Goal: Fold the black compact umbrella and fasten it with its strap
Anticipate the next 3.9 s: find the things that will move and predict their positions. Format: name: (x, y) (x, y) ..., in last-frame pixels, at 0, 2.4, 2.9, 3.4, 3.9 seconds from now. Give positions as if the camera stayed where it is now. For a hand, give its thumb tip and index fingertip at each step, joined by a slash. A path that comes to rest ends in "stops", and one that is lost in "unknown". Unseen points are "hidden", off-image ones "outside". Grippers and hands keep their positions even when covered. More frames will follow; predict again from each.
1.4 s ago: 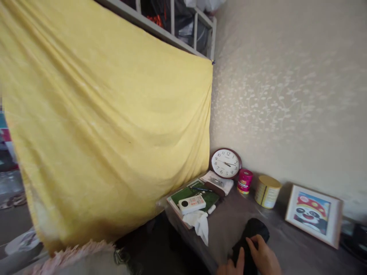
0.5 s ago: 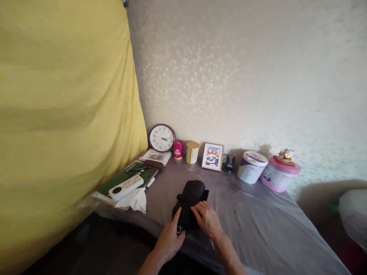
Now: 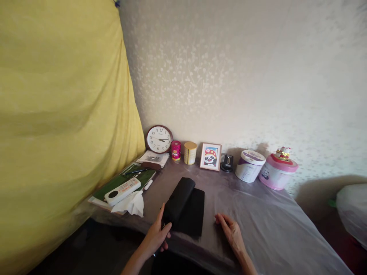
black compact umbrella: (182, 206) (197, 206) (205, 215) stops
left hand: (171, 220)/(164, 206) (186, 232)/(186, 212) (190, 235)/(189, 216) (194, 240)/(190, 214) (194, 245)/(193, 221)
right hand: (218, 215)/(215, 223) (209, 212)/(209, 219) (238, 217)/(236, 215) (210, 197)/(204, 195) (199, 195)/(197, 197)

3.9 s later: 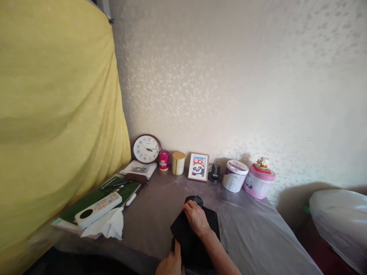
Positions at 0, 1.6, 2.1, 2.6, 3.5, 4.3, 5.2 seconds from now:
left hand: (178, 268)/(178, 239) (177, 259)/(187, 235) (177, 265)/(184, 232) (176, 270)/(182, 234) (177, 262)/(182, 237) (180, 262)/(189, 241) (180, 264)/(186, 231)
right hand: (184, 208)/(183, 211) (205, 200)/(203, 199) (214, 227)/(213, 229) (198, 210)/(198, 208) (182, 214)/(180, 211) (189, 223)/(183, 220) (209, 206)/(207, 204)

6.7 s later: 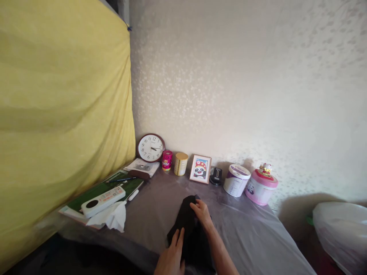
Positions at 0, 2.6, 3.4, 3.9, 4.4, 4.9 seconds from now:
left hand: (178, 264)/(182, 229) (179, 257)/(187, 231) (177, 255)/(180, 225) (179, 242)/(175, 221) (179, 250)/(179, 225) (179, 257)/(182, 229)

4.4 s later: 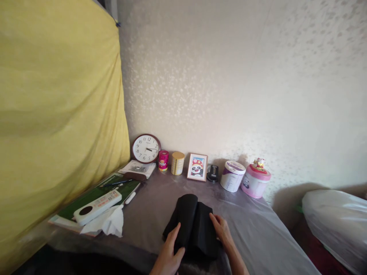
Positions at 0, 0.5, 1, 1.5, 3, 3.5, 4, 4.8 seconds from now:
black compact umbrella: (190, 226) (191, 225) (191, 228) (190, 229) (199, 230) (200, 228) (200, 234) (201, 234)
left hand: (180, 248)/(179, 223) (182, 255)/(183, 227) (183, 261)/(186, 238) (185, 268)/(188, 242) (183, 257)/(182, 218) (180, 243)/(175, 224) (188, 268)/(182, 231) (185, 265)/(183, 229)
right hand: (211, 213)/(209, 219) (207, 206)/(205, 210) (191, 202)/(191, 200) (187, 207)/(186, 206) (217, 201)/(211, 203) unknown

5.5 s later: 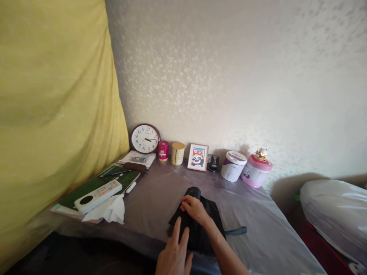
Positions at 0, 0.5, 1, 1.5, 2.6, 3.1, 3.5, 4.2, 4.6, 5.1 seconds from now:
left hand: (186, 254)/(188, 227) (180, 256)/(192, 224) (180, 254)/(191, 222) (162, 228)/(165, 216) (98, 201)/(98, 189) unknown
right hand: (185, 203)/(181, 203) (185, 210)/(180, 211) (193, 186)/(190, 186) (187, 210)/(184, 207) (188, 210)/(184, 207) (187, 210)/(183, 207) (188, 210)/(183, 208) (217, 211)/(217, 212) (215, 212)/(215, 213) (198, 192)/(196, 193)

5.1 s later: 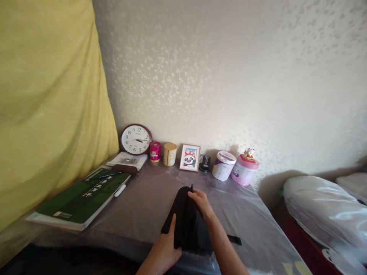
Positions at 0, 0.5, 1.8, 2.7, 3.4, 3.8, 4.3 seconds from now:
left hand: (176, 248)/(173, 215) (175, 248)/(170, 228) (177, 246)/(182, 219) (172, 252)/(179, 219) (173, 251)/(177, 226) (181, 242)/(181, 231) (179, 245)/(182, 221)
right hand: (189, 192)/(187, 193) (176, 200)/(176, 197) (191, 186)/(188, 187) (202, 203)/(200, 206) (179, 198)/(180, 192) (174, 208)/(169, 206) (177, 203)/(173, 206)

